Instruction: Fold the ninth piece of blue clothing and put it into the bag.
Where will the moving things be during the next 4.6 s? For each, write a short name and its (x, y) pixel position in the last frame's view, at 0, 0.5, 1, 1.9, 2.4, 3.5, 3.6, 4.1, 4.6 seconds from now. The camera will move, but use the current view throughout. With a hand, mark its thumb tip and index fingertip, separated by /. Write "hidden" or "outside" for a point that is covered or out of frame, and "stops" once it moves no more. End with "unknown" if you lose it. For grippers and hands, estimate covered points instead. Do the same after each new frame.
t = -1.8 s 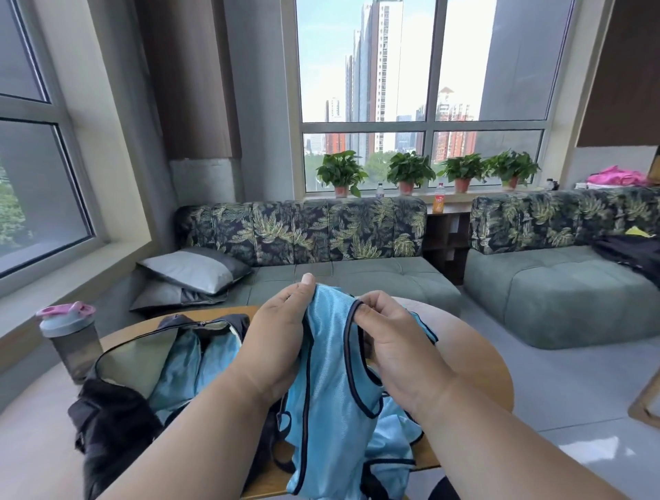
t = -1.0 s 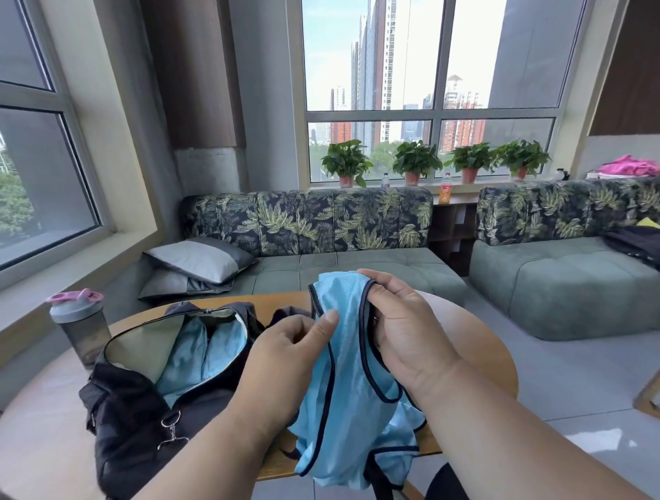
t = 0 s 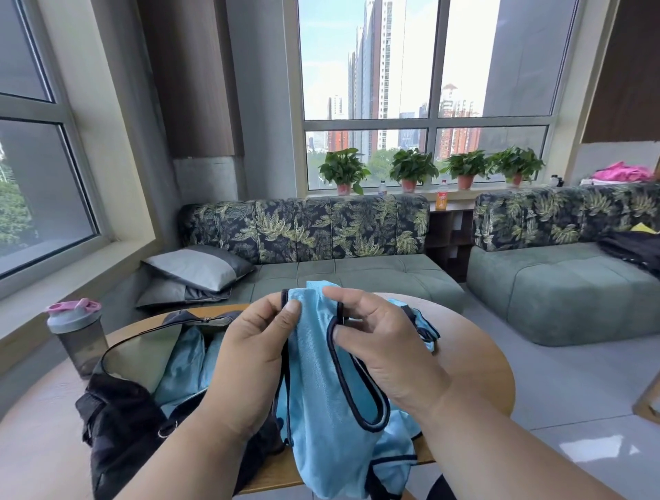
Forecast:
light blue vest with black trim: (335, 402) (326, 407) (321, 410) (317, 410) (330, 356) (343, 301) (360, 303) (339, 334) (326, 363)
left hand: (298, 302)/(315, 305) (290, 305)/(283, 295) (297, 311)/(290, 324) (292, 288)/(300, 299) (244, 230)/(255, 246) (241, 43)/(252, 69) (236, 33)/(250, 58) (289, 71)/(291, 100) (292, 195)/(289, 205)
right hand: (330, 328)/(322, 289) (330, 313)/(322, 300) (322, 316)/(314, 307) (334, 378)/(328, 389) (367, 324)/(386, 332) (383, 193)/(409, 208) (385, 199)/(384, 193) (364, 330)/(337, 313) (349, 324)/(322, 318)

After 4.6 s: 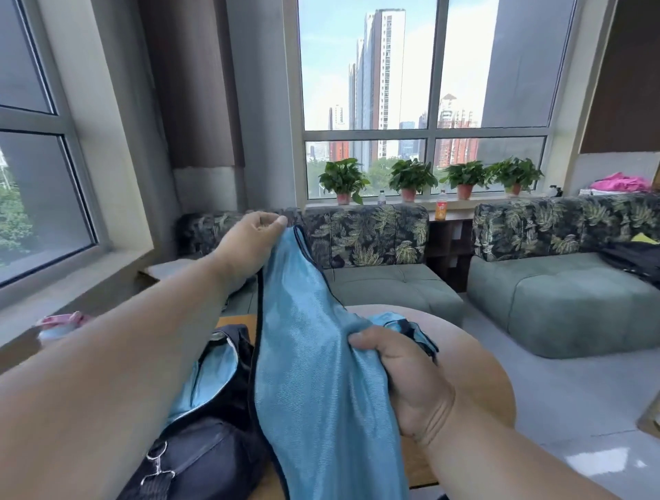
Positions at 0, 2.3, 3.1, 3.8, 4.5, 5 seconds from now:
light blue vest with black trim: (320, 387) (329, 428) (323, 447) (360, 471) (370, 472) (390, 301)
left hand: (287, 212)/(284, 222) (295, 385)/(325, 400) (288, 372)/(308, 389) (287, 379)/(289, 366) (318, 401)/(315, 403) (337, 279)/(337, 275)
right hand: (342, 348)/(315, 342) (338, 369)/(315, 364) (366, 399)/(353, 392) (402, 393)/(412, 364) (417, 422)/(410, 401) (443, 264)/(428, 269)

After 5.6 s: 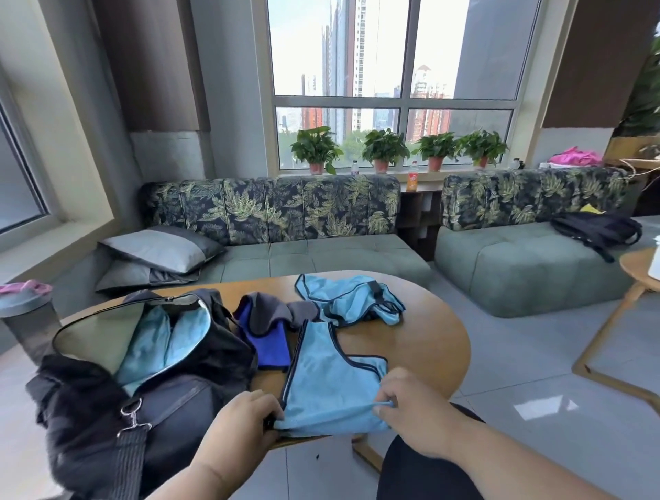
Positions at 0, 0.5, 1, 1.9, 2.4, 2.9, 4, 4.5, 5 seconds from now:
light blue vest with black trim: (330, 390) (340, 398) (350, 367) (348, 375) (348, 376) (349, 374) (339, 360) (344, 379) (350, 376)
left hand: (272, 445)/(276, 428) (279, 435)/(282, 425) (300, 327)/(298, 306) (318, 386)/(302, 362) (305, 382)/(302, 395) (329, 401)/(312, 373) (298, 402)/(286, 363) (303, 411)/(306, 397) (321, 375)/(316, 362)
right hand: (374, 407)/(382, 418) (394, 402)/(389, 414) (380, 317)/(384, 318) (368, 378)/(394, 379) (381, 389)/(392, 395) (378, 375)/(386, 379) (354, 394)/(337, 388) (350, 436)/(354, 390) (357, 435)/(352, 396)

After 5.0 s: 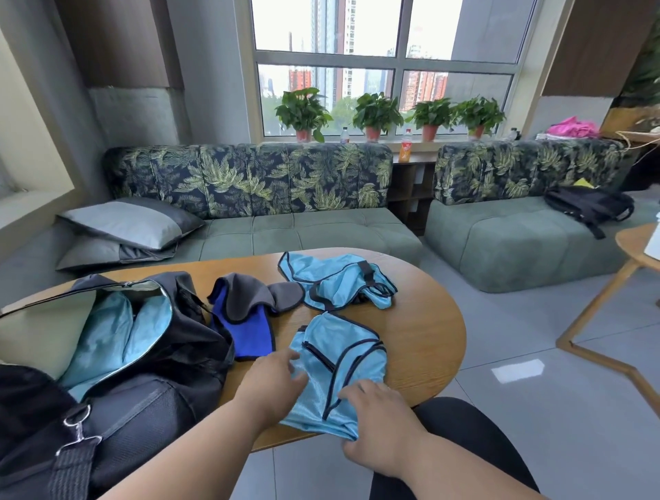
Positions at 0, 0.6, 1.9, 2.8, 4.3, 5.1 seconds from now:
light blue vest with black trim: (336, 369) (332, 371) (330, 389) (334, 398) (136, 357) (95, 339)
left hand: (304, 369)/(298, 353) (304, 342)/(296, 356) (301, 357)/(289, 370) (316, 380)/(305, 370) (65, 334)/(56, 318) outside
right hand: (343, 436)/(338, 391) (345, 433)/(340, 394) (365, 376)/(363, 386) (358, 387)/(352, 385) (144, 331)/(142, 323) (103, 313)/(103, 319)

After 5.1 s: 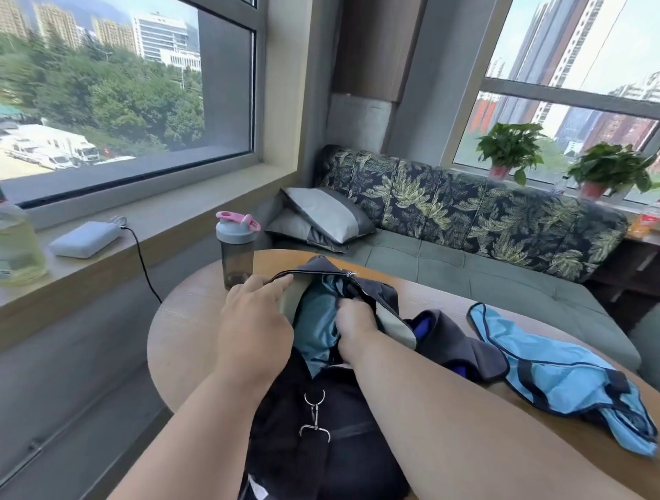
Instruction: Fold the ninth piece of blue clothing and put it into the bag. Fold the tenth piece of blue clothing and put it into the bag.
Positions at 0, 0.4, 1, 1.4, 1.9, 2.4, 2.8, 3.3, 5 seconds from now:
light blue vest with black trim: (318, 322) (314, 330) (310, 323) (350, 334) stops
light blue vest with black trim: (562, 376) (562, 376) (562, 376) (562, 376) (562, 376) (562, 376) (562, 376) (552, 389) (492, 440)
left hand: (269, 308)/(285, 272) (275, 306)/(292, 273) (272, 315)/(287, 280) (343, 321)/(359, 278) (519, 385)/(524, 353) (533, 418)/(531, 386) (526, 403)/(516, 380) (524, 426)/(523, 414) (525, 389)/(546, 383)
right hand: (336, 304)/(329, 306) (324, 289)/(341, 300) (314, 321)/(330, 290) (417, 346)/(411, 335) (622, 458)/(608, 449) (631, 452)/(612, 447) (626, 448)/(611, 441) (653, 458)/outside outside

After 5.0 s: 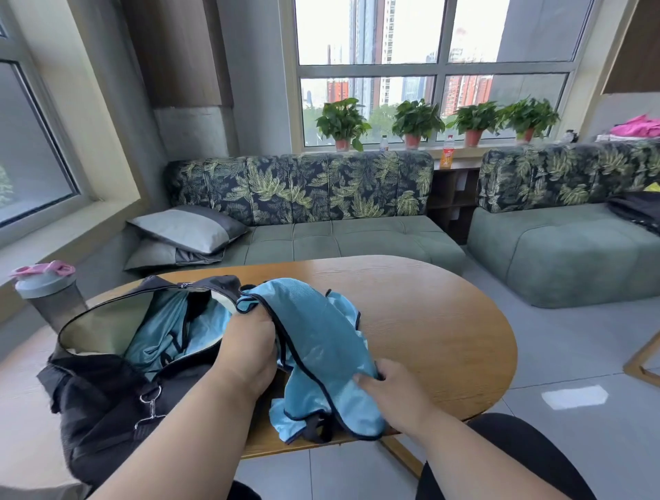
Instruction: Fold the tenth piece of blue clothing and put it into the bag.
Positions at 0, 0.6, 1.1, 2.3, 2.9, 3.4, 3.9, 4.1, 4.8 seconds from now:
light blue vest with black trim: (315, 356) (326, 342) (329, 319) (341, 342) (350, 352) (352, 359) (346, 359) (344, 359) (364, 351)
left hand: (284, 307)/(299, 297) (266, 308)/(280, 304) (308, 317)/(316, 309) (314, 370)/(333, 338) (331, 345)/(328, 325) (339, 352)/(348, 352) (331, 349)/(324, 370) (325, 351)/(317, 370) (298, 333)/(303, 313)
right hand: (353, 375)/(353, 372) (385, 264)/(375, 262) (368, 241)/(347, 233) (385, 287)/(376, 285) (365, 312)/(365, 315) (356, 349)/(363, 336) (356, 361)/(351, 334) (358, 362)/(353, 357) (408, 322)/(391, 321)

